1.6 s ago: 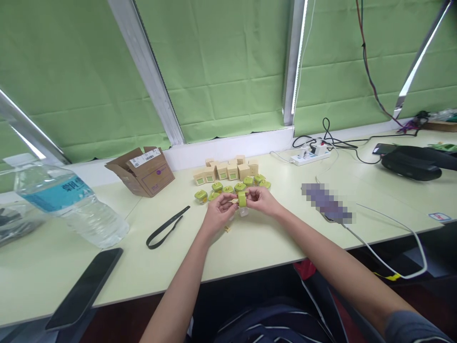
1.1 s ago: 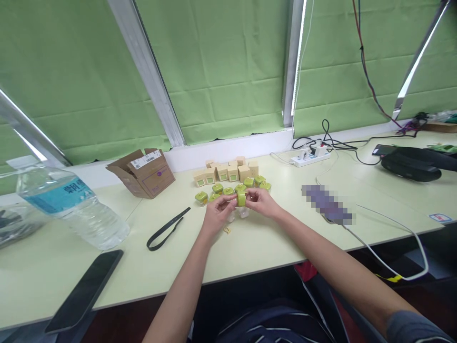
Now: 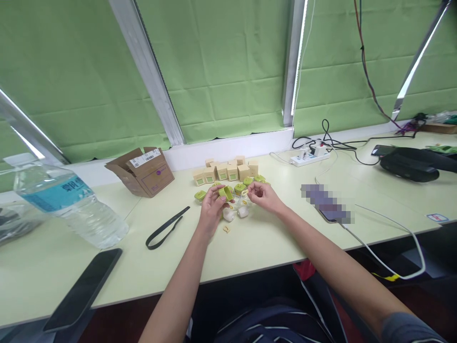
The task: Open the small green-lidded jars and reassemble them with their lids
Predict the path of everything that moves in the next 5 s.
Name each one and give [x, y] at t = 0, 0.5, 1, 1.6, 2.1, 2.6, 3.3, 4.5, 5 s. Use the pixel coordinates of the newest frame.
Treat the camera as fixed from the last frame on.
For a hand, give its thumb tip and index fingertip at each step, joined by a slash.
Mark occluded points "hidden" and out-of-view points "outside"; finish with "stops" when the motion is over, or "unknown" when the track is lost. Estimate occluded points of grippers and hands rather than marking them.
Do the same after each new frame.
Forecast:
green square jar lid: [226, 193] [227, 195] [236, 204] [244, 223] stops
green square jar lid: hidden hidden hidden [214, 197] [214, 197] [214, 197] [212, 198] [235, 199] [238, 197]
small clear jar: hidden hidden hidden [215, 203] [215, 203] hidden hidden [241, 200] [244, 198]
left hand: [228, 197]/[224, 188] [226, 197]/[225, 188] [239, 209]/[234, 197] [247, 232]/[240, 233] [242, 216]/[241, 219] [234, 207]/[229, 217] [217, 197]/[217, 195] [237, 206]/[229, 198] [237, 205]/[231, 203]
right hand: [247, 197]/[249, 196] [252, 201]/[252, 200] [261, 209]/[260, 210] [254, 206]/[255, 209] [246, 207]/[253, 211] [244, 209]/[255, 212] [245, 208]/[255, 211] [244, 192]/[247, 205] [239, 205]/[241, 196]

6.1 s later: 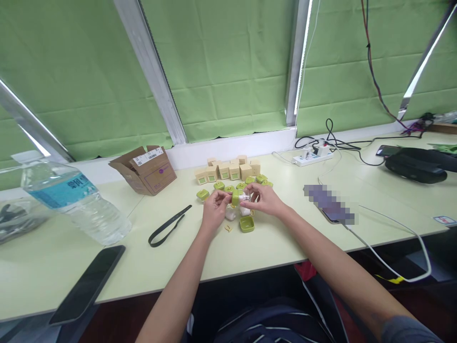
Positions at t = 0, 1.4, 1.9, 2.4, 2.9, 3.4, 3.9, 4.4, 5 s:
small clear jar: [244, 199] [260, 200] hidden hidden hidden hidden hidden hidden hidden
white cylindrical jar insert: [242, 199] [233, 196] [240, 201] [241, 199] [239, 200] [237, 202] [239, 202] [243, 198] [246, 191]
left hand: [231, 196]/[227, 198] [225, 194]/[220, 197] [230, 197]/[225, 200] [233, 197]/[234, 192] [237, 203]/[238, 193] [235, 203]/[238, 195] [235, 202]/[238, 197] [241, 205]/[240, 193] [234, 200]/[232, 191]
right hand: [242, 205]/[246, 194] [257, 209]/[263, 204] [240, 206]/[240, 195] [239, 205]/[236, 195] [236, 206]/[234, 198] [236, 205]/[235, 199] [238, 207]/[239, 200] [241, 204]/[242, 196] [246, 193]/[245, 189]

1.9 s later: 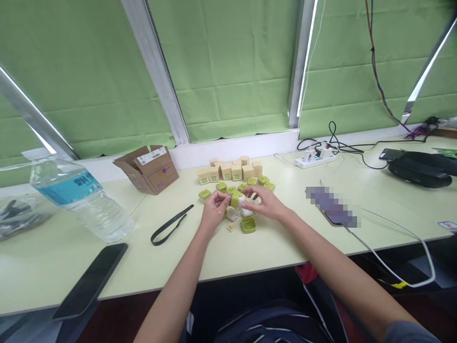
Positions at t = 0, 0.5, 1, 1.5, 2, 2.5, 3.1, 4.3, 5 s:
white cylindrical jar insert: [242, 201] [243, 199] [241, 201] [240, 202] [241, 203] [245, 198] [248, 192] [259, 212] [260, 217]
left hand: [232, 198]/[227, 201] [235, 198]/[236, 192] [239, 203]/[241, 193] [237, 204]/[240, 195] [237, 202]/[240, 198] [243, 206]/[242, 194] [237, 200]/[235, 191] stops
right hand: [242, 206]/[242, 195] [241, 206]/[238, 195] [238, 207]/[236, 198] [238, 205]/[237, 199] [241, 208]/[241, 201] [243, 204]/[244, 197] [248, 194]/[247, 190] [262, 224]/[254, 209] [252, 202]/[253, 196]

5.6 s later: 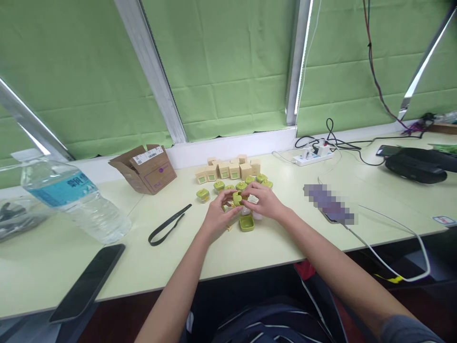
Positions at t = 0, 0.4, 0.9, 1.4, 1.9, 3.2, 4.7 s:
green square jar lid: [237, 198] [240, 199] [243, 197] [243, 199] [243, 199] [240, 200] [234, 213]
left hand: [243, 208]/[238, 192] [243, 209]/[239, 191] [236, 201]/[235, 195] [236, 203]/[240, 201] [237, 203]/[239, 197] [243, 207]/[242, 194] [235, 219]/[230, 218]
right hand: [243, 200]/[242, 199] [242, 201]/[245, 203] [242, 202]/[248, 204] [243, 204]/[245, 206] [244, 204]/[246, 206] [242, 204]/[246, 207] [263, 206]/[269, 207]

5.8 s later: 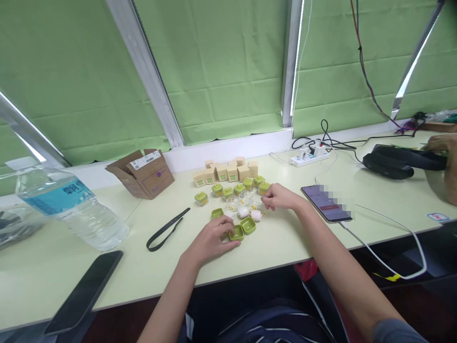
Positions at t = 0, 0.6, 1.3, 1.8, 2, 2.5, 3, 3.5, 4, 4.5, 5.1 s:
green jar lid with white insert: [264, 187] [264, 187] [264, 187] [264, 187] [264, 186] [260, 182] [236, 196] [236, 199] [235, 199] [226, 194] [224, 193]
small clear jar: [264, 192] [264, 192] [264, 192] [264, 192] [263, 191] [261, 188] [243, 198] [243, 199] [243, 197] [245, 194] [260, 186]
left hand: [238, 243]/[234, 238] [242, 207]/[242, 214] [240, 210]/[244, 211] [237, 203]/[236, 210] [237, 203]/[236, 210] [236, 203]/[235, 210] [231, 198]/[233, 193] [232, 198]/[235, 192] [232, 197]/[231, 203] [222, 192]/[222, 197] [218, 191]/[219, 197]
right hand: [265, 201]/[269, 211] [238, 207]/[227, 192] [236, 212]/[224, 200] [255, 188]/[251, 183] [261, 190]/[266, 176] [259, 188]/[261, 179] [240, 208]/[236, 189] [240, 203]/[235, 191] [240, 202]/[235, 191] [243, 197]/[239, 188] [257, 186]/[257, 178]

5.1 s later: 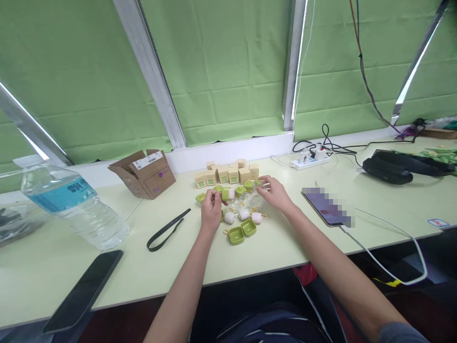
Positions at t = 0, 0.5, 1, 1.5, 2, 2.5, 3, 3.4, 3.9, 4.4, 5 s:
green jar lid with white insert: [226, 194] [227, 195] [229, 200] [231, 202] [232, 203] [227, 205] [226, 204] [228, 206] [229, 207] [228, 207] [223, 204]
green jar lid with white insert: [260, 182] [260, 182] [260, 182] [259, 182] [262, 176] [242, 190] [239, 195] [243, 198] [244, 198] [249, 193] [252, 189]
small clear jar: hidden hidden hidden hidden [262, 182] [241, 195] [237, 201] [239, 203] [240, 203] [239, 202] [232, 196]
left hand: [220, 192]/[221, 198] [220, 193]/[221, 199] [224, 194]/[224, 200] [226, 195]/[225, 201] [229, 197]/[228, 202] [225, 193]/[224, 199] [240, 202]/[237, 195] [243, 206]/[238, 198] [244, 207]/[240, 199] [243, 206]/[240, 197] [235, 200]/[232, 192]
right hand: [258, 188]/[258, 180] [264, 195]/[262, 187] [262, 188]/[262, 183] [258, 189]/[256, 180] [265, 179]/[264, 170] [246, 193]/[243, 182] [244, 200]/[238, 189] [246, 192]/[241, 192] [245, 195]/[243, 193] [253, 186]/[250, 185] [255, 182]/[253, 182]

